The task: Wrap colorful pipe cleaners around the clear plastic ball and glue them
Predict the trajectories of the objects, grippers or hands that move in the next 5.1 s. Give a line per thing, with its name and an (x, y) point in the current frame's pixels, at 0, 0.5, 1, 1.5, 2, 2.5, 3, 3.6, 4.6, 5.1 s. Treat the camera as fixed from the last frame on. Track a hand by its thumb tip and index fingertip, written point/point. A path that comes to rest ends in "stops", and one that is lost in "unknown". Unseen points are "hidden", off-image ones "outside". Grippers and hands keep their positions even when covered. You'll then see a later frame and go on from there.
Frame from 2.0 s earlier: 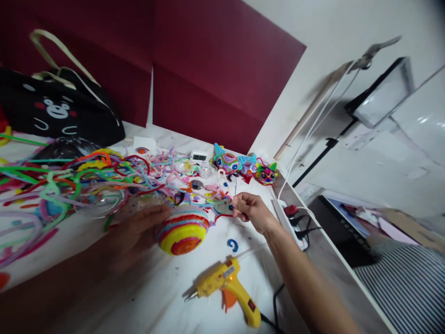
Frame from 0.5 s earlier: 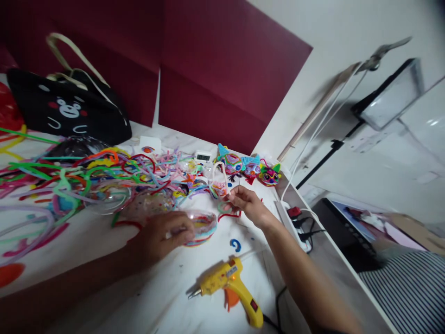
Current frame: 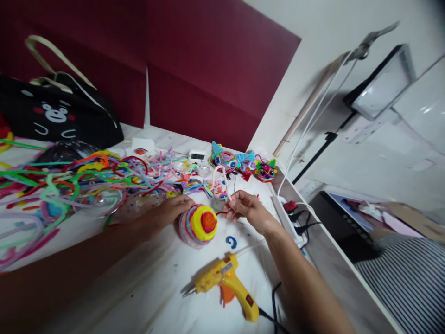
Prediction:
clear plastic ball half wrapped in colorful pipe cleaners: (197, 225) (194, 215) stops
pale pink pipe cleaner: (221, 171) (220, 182) (219, 186) (227, 186) (225, 185) (223, 184) (224, 182) (225, 175) (227, 188) (221, 187)
left hand: (197, 203)/(197, 209) (196, 190)/(196, 198) (203, 182)/(201, 191) (194, 184)/(199, 186) unknown
right hand: (229, 203)/(233, 205) (230, 206)/(233, 208) (237, 199)/(241, 206) (258, 192)/(254, 193) (257, 191)/(253, 194) (257, 193)/(250, 193) (259, 191)/(256, 193) (266, 180)/(266, 182) (220, 190)/(216, 187) (228, 193)/(222, 200)

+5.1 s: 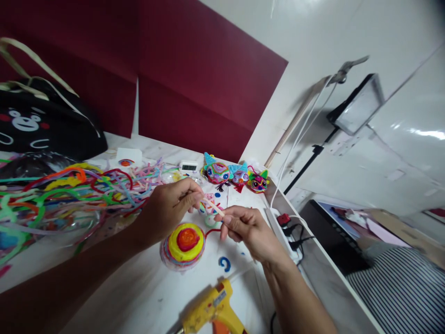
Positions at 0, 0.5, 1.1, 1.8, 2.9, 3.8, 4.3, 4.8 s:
pale pink pipe cleaner: (215, 208) (215, 207) (215, 207) (213, 215) (214, 227) stops
left hand: (201, 193)/(198, 201) (201, 194)/(199, 198) (197, 195)/(195, 202) (203, 202)/(203, 208) (210, 218)/(213, 224) (206, 229)/(217, 225) (211, 222)/(213, 230) (209, 215)/(208, 227)
right hand: (222, 216)/(215, 222) (224, 218)/(222, 226) (226, 213)/(228, 223) (218, 228)/(219, 214) (219, 228)/(219, 240) (221, 234)/(218, 240) (223, 235)/(216, 239) (227, 231)/(219, 231)

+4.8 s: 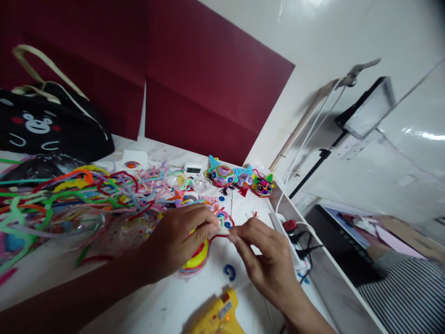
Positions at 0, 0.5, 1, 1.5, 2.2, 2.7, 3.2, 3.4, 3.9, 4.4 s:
pale pink pipe cleaner: (224, 232) (224, 220) (224, 209) (220, 203) (223, 196) (225, 195) (235, 191) (232, 195) (221, 234) (225, 201)
left hand: (217, 222)/(215, 234) (211, 211)/(209, 221) (200, 197)/(199, 202) (195, 189)/(192, 197) (186, 181)/(184, 186) (186, 183)/(182, 186) (196, 190)/(190, 188) (190, 186)/(188, 183) (202, 196)/(195, 202) (185, 182)/(203, 187)
right hand: (236, 238)/(227, 239) (239, 225)/(234, 229) (245, 220)/(243, 225) (248, 218)/(245, 223) (260, 213)/(258, 215) (266, 209)/(266, 215) (282, 205)/(281, 202) (281, 207)/(277, 201) (261, 207)/(259, 209) (261, 199)/(262, 203)

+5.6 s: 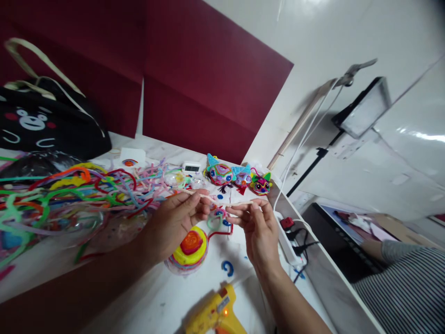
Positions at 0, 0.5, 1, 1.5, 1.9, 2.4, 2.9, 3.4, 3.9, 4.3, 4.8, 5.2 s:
clear plastic ball half wrapped in colorful pipe cleaners: (188, 250) (188, 250) (188, 250) (188, 250) (188, 250) (188, 250) (193, 248) (195, 229) (221, 214) (233, 207) (225, 223) (221, 238)
pale pink pipe cleaner: (226, 204) (222, 210) (221, 209) (222, 209) (222, 215) (248, 207) (255, 227) (259, 249) (246, 226) (251, 216) (250, 223) (246, 234)
left hand: (207, 196)/(209, 197) (211, 202)/(209, 209) (208, 201)/(207, 205) (208, 203)/(204, 204) (209, 205)/(203, 207) (211, 212)/(215, 210) (186, 274)/(200, 227) (197, 250)/(195, 206) (215, 231)/(202, 181) (219, 225)/(209, 181) (210, 198)/(216, 191) (223, 222)/(225, 217)
right hand: (252, 202)/(253, 205) (238, 212)/(237, 209) (237, 210)/(236, 207) (247, 206)/(242, 207) (249, 202)/(243, 206) (280, 198)/(272, 195) (274, 204)/(264, 202) (257, 206)/(252, 209) (229, 232)/(230, 225) (237, 225)/(242, 221) (240, 230)/(242, 231) (236, 241)/(227, 234)

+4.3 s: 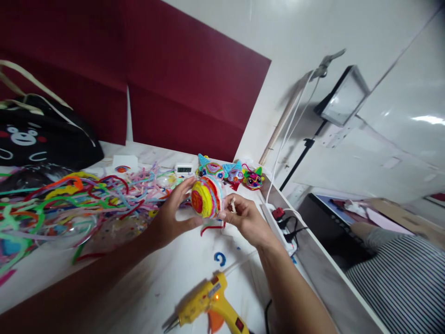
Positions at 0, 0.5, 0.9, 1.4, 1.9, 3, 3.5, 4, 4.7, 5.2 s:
clear plastic ball half wrapped in colorful pipe cleaners: (207, 198) (201, 212) (198, 226) (202, 221) (204, 220) (203, 224) (201, 218) stops
pale pink pipe cleaner: (230, 206) (235, 213) (231, 224) (238, 210) (234, 213) (233, 207) (237, 206) (234, 212) (231, 210) (228, 212)
left hand: (203, 218)/(193, 178) (192, 193)/(200, 187) (206, 214)/(209, 210) (201, 208)/(196, 213) (193, 204)/(200, 207) (203, 214)/(203, 215) (198, 210)/(195, 212) (195, 210)/(195, 213) (202, 208)/(199, 206) (204, 215)/(207, 212)
right hand: (216, 215)/(223, 212) (222, 220)/(225, 221) (219, 230)/(211, 226) (224, 226)/(219, 212) (221, 225)/(220, 220) (214, 227)/(216, 212) (220, 224)/(220, 209) (219, 225)/(223, 220) (215, 221)/(219, 217) (210, 225)/(211, 217)

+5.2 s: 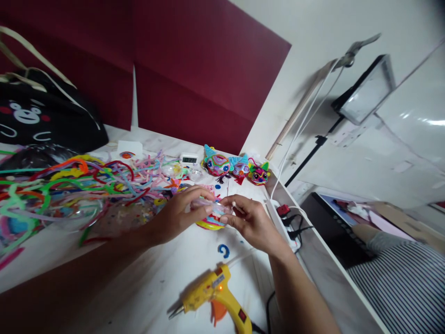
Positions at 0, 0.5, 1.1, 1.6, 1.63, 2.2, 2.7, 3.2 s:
clear plastic ball half wrapped in colorful pipe cleaners: (211, 212) (203, 198) (199, 196) (205, 202) (205, 201) (205, 201) (203, 200) (200, 202)
pale pink pipe cleaner: (234, 206) (240, 198) (210, 252) stops
yellow hot glue gun: (214, 287) (214, 287) (214, 287) (215, 288) (215, 288) (228, 287) (267, 237) (297, 242)
left hand: (212, 207)/(215, 204) (199, 191)/(195, 195) (195, 189)/(190, 192) (201, 196)/(197, 199) (201, 197)/(198, 199) (202, 201)/(198, 203) stops
right hand: (219, 217)/(219, 210) (238, 202)/(226, 200) (231, 244)/(223, 245) (230, 323)/(236, 307) (230, 322)/(236, 307) (250, 327)/(236, 296) (284, 262)/(261, 264) (301, 259)/(285, 246)

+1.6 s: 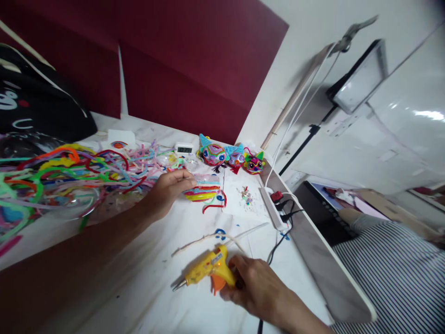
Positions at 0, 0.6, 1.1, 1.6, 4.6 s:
yellow hot glue gun: (213, 264) (225, 260) (261, 214) (287, 214) hidden
left hand: (198, 183)/(194, 186) (199, 187)/(195, 190) (197, 184)/(195, 187) (197, 185)/(194, 187) (198, 194)/(196, 198)
right hand: (227, 292)/(233, 280) (245, 290)/(233, 268) (275, 236)/(255, 240) (290, 231)/(276, 222) unknown

